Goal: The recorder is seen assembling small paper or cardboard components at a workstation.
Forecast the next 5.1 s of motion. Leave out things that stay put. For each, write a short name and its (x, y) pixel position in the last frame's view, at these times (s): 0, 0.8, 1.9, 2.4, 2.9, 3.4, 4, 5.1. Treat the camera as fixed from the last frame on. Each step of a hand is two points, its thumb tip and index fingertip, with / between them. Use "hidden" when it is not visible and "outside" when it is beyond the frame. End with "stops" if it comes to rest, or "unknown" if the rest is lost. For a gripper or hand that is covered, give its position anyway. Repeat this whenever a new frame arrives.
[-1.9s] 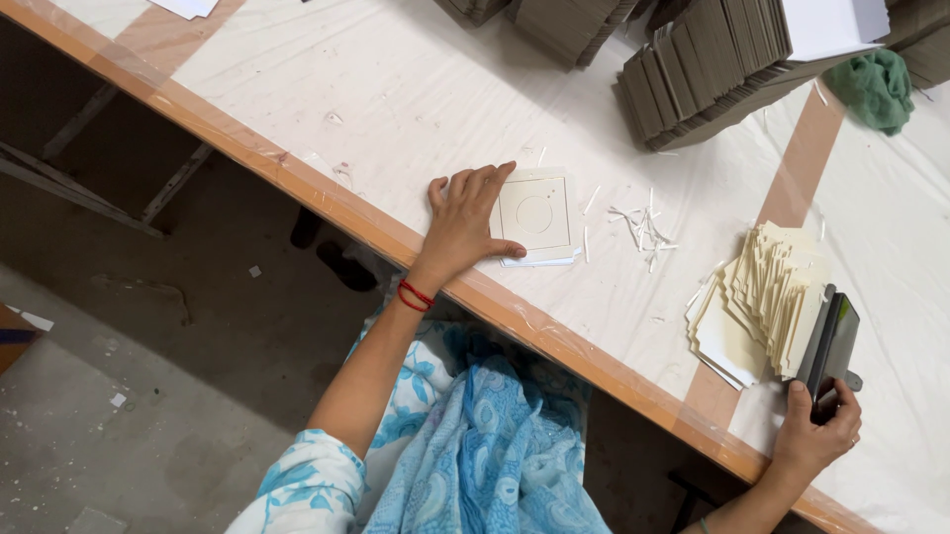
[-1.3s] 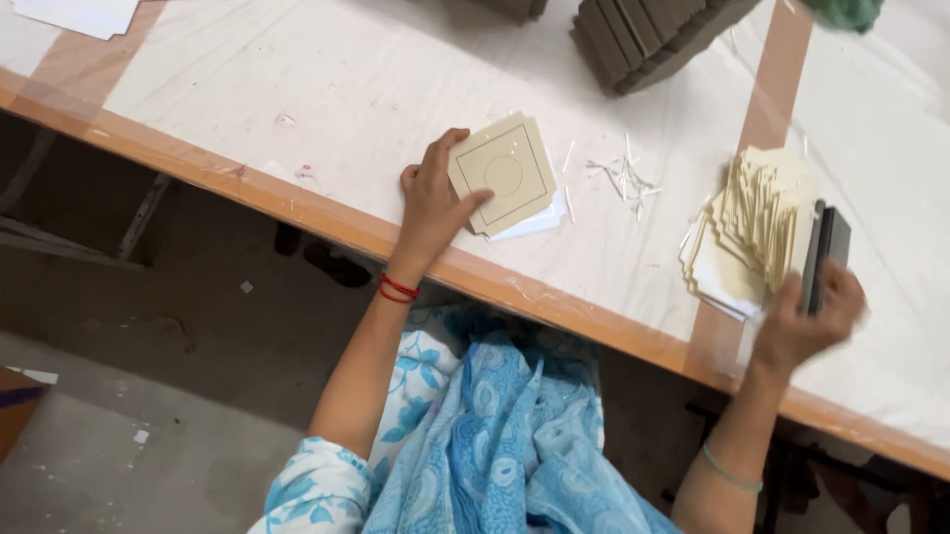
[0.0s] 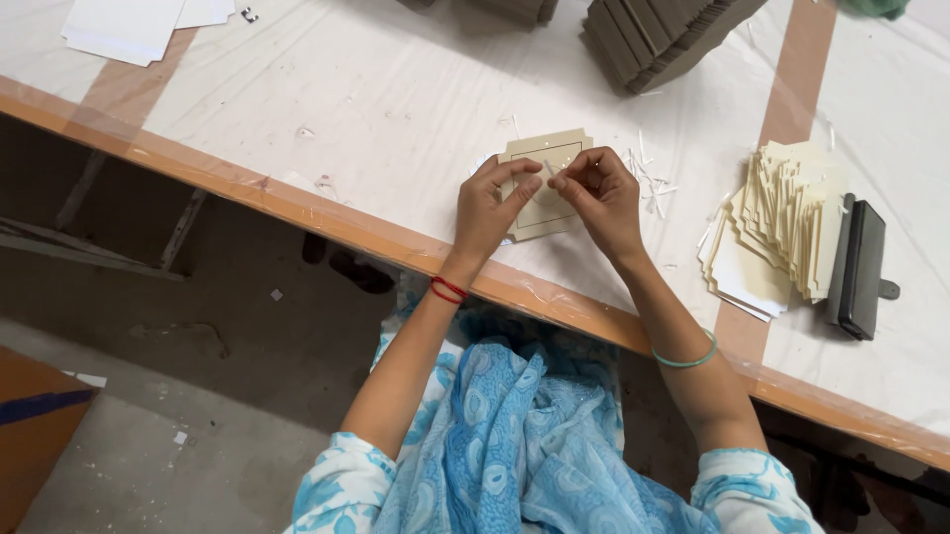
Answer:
thin white strip: (551, 169) (538, 186) (544, 185) (546, 183) (545, 186) (546, 184) (544, 183) (548, 192)
left hand: (540, 180)/(538, 168) (535, 180)/(534, 177) (539, 186)/(539, 180) (544, 186)/(540, 181) (537, 180)/(537, 177) (541, 183)/(538, 179) (537, 184)/(538, 180) (549, 198)/(549, 188)
right hand: (558, 181)/(571, 172) (547, 198)/(544, 188) (548, 189)/(551, 184) (545, 188)/(552, 184) (546, 190)/(561, 176) (548, 187)/(566, 178) (544, 185)/(563, 177) (555, 187)/(573, 165)

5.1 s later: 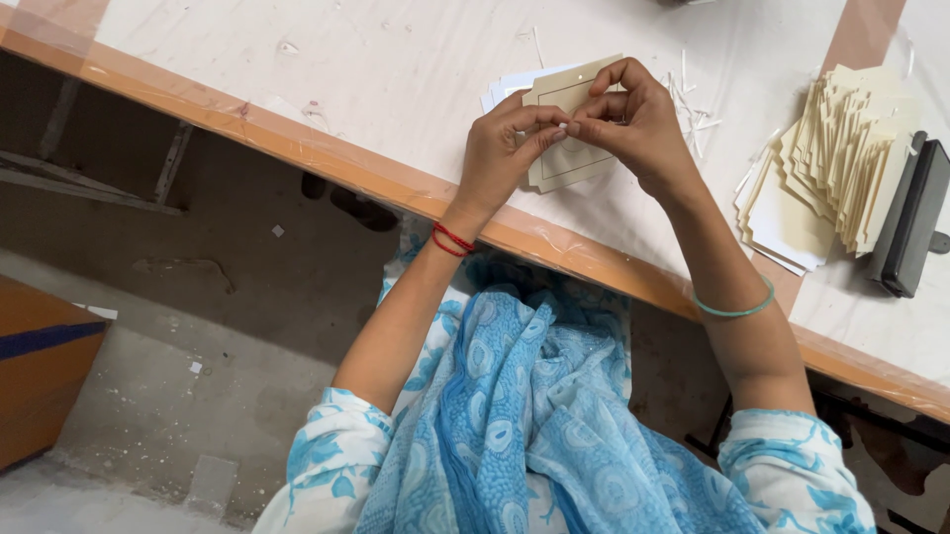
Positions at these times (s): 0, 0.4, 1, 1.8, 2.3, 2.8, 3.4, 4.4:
cream die-cut card with gold square and circle: (576, 123) (577, 124) (578, 126) (567, 116) (571, 117) (576, 148) (590, 156) (587, 155)
thin white strip: (566, 126) (569, 127) (574, 128) (558, 120) (564, 124) (603, 134) (606, 147) (606, 147)
left hand: (566, 134)/(566, 121) (568, 135)/(569, 122) (570, 135)/(568, 131) (553, 120)/(554, 115) (552, 123)/(553, 117) (565, 161)/(555, 129) (582, 174)/(600, 130) (582, 175)/(597, 133)
right hand: (575, 120)/(596, 93) (577, 122)/(598, 89) (580, 126)/(597, 96) (565, 127)/(565, 118) (563, 126)/(581, 127) (606, 136)/(648, 134) (605, 146)/(647, 144) (601, 142)/(644, 137)

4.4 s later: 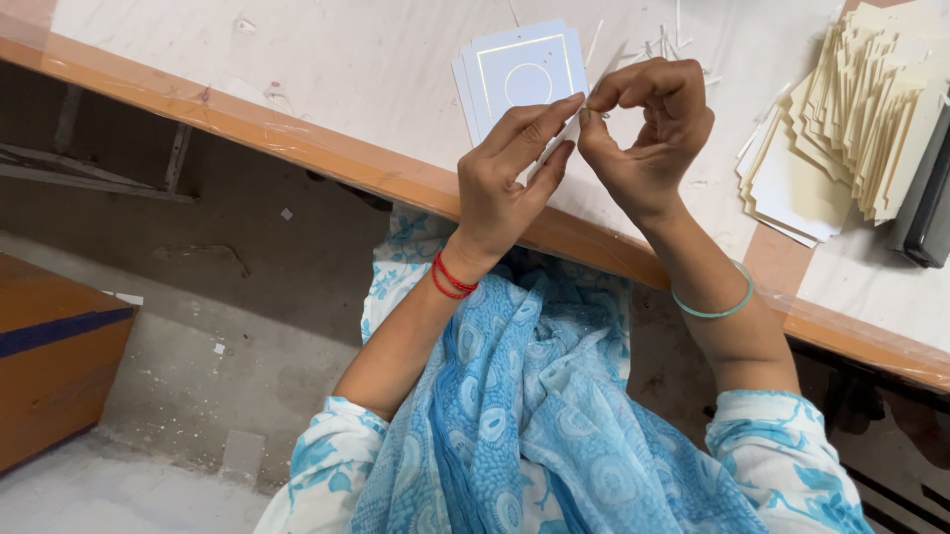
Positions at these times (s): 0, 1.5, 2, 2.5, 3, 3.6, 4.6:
cream die-cut card with gold square and circle: (573, 122) (569, 120) (577, 121) (578, 119) (735, 107) (904, 139) (871, 135)
black phone in flip case: (931, 185) (931, 185) (931, 185) (931, 185) (931, 185) outside outside
thin white strip: (594, 111) (578, 92) hidden hidden hidden hidden hidden
left hand: (569, 144)/(578, 97) (554, 100)/(563, 92) (569, 101)/(565, 90) (584, 93)/(549, 6) (724, 53)/(708, 36) (923, 65)/(861, 86) (819, 28)/(792, 15)
right hand: (590, 106)/(634, 97) (579, 102)/(632, 76) (600, 111)/(635, 79) (635, 115)/(663, 53) (880, 169)/outside (928, 193)/outside (868, 178)/(946, 150)

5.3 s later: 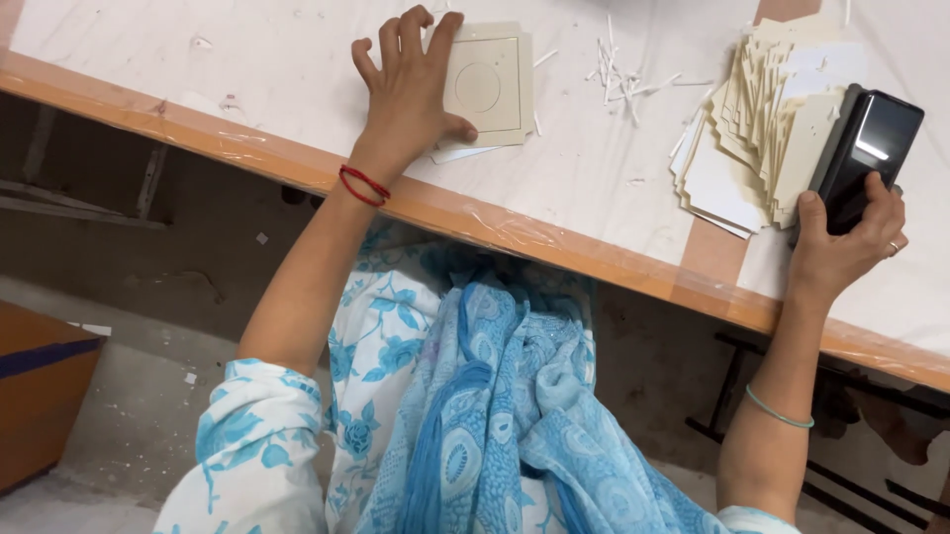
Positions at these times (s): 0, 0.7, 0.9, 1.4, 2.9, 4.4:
cream die-cut card with gold square and circle: (477, 85) (478, 54) (464, 59) (457, 44) (543, 77) (541, 79)
black phone in flip case: (864, 160) (829, 151) stops
thin white strip: hidden hidden hidden (632, 80) (543, 45) (551, 59)
left hand: (477, 145)/(456, 22) (450, 32)/(436, 6) (444, 34)/(428, 6) (438, 13)/outside (536, 44)/(537, 55) (548, 57)/(546, 53)
right hand: (805, 213)/(866, 185) (799, 170)/(839, 135) (677, 106)/(689, 86) (651, 77)/(654, 80) (545, 66)/(543, 56) (547, 60)/(583, 38)

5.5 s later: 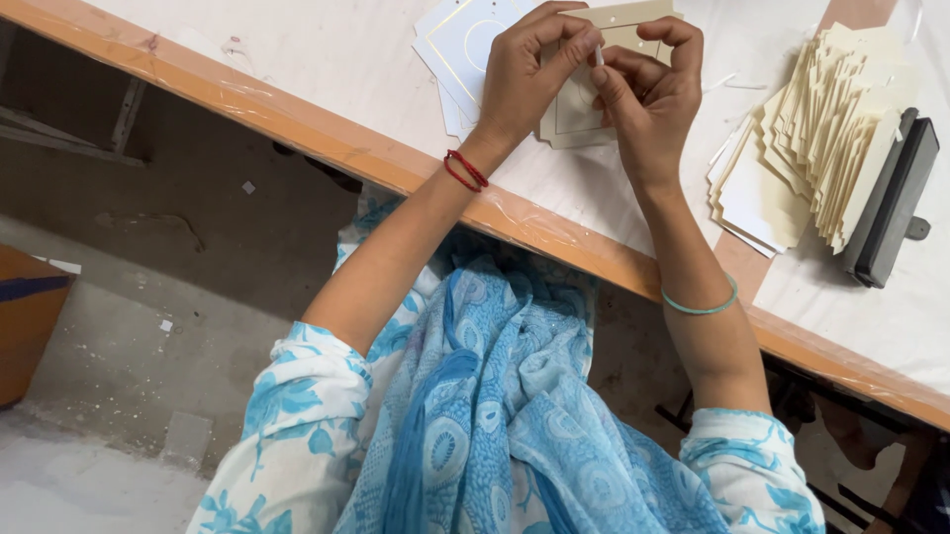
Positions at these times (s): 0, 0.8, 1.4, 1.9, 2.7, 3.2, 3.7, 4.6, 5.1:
cream die-cut card with gold square and circle: (601, 77) (603, 83) (605, 87) (607, 91) (613, 100) (612, 102) (616, 92) (615, 95) (626, 99)
thin white strip: (598, 55) (605, 58) (611, 64) (612, 67) (619, 85) (616, 86) (613, 76) (614, 82) (648, 79)
left hand: (592, 36)/(595, 45) (603, 48)/(598, 51) (606, 59)/(601, 60) (600, 57)/(602, 62) (614, 90)/(614, 77) (613, 90)/(612, 78) (604, 71)/(605, 64) (607, 79)/(609, 68) (621, 100)/(620, 10)
right hand: (595, 68)/(643, 35) (603, 61)/(651, 40) (614, 64)/(655, 50) (619, 66)/(663, 41) (628, 83)/(671, 10) (624, 82)/(667, 17) (604, 82)/(625, 68) (620, 89)/(628, 86) (650, 87)/(687, 84)

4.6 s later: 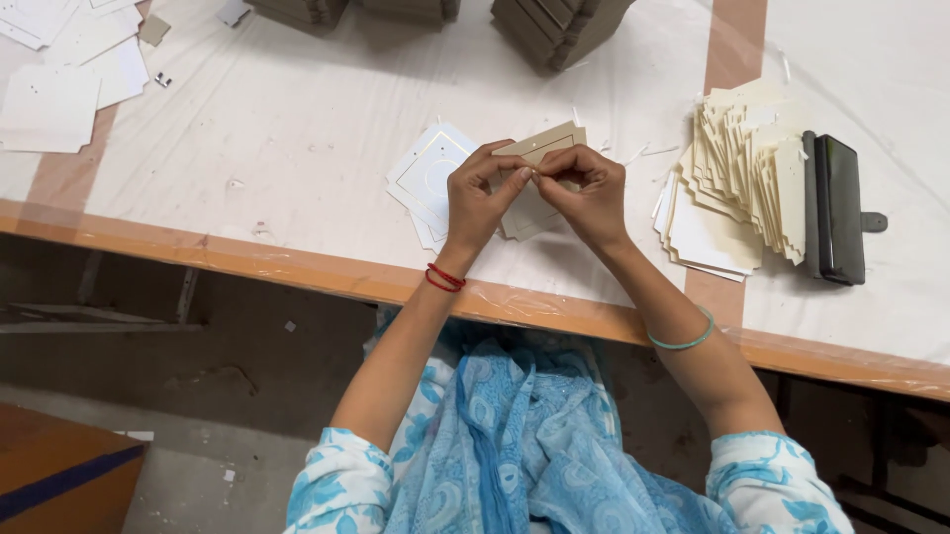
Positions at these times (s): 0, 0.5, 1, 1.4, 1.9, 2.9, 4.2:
cream die-cut card with gold square and circle: (537, 181) (543, 184) (546, 186) (547, 185) (547, 188) (531, 202) (535, 195)
thin white strip: (533, 172) (555, 164) (556, 166) (555, 167) (556, 169) (534, 188) hidden
left hand: (526, 172)/(526, 163) (539, 186)/(511, 126) (544, 195)/(544, 162) (543, 195)/(544, 162) (543, 200)/(546, 166) (522, 190)/(515, 181) (527, 179)/(491, 128)
right hand: (540, 176)/(544, 172) (560, 169)/(586, 159) (560, 172)/(589, 166) (558, 174)/(587, 167) (559, 173)/(587, 167) (535, 191)/(565, 173) (550, 187)/(568, 167)

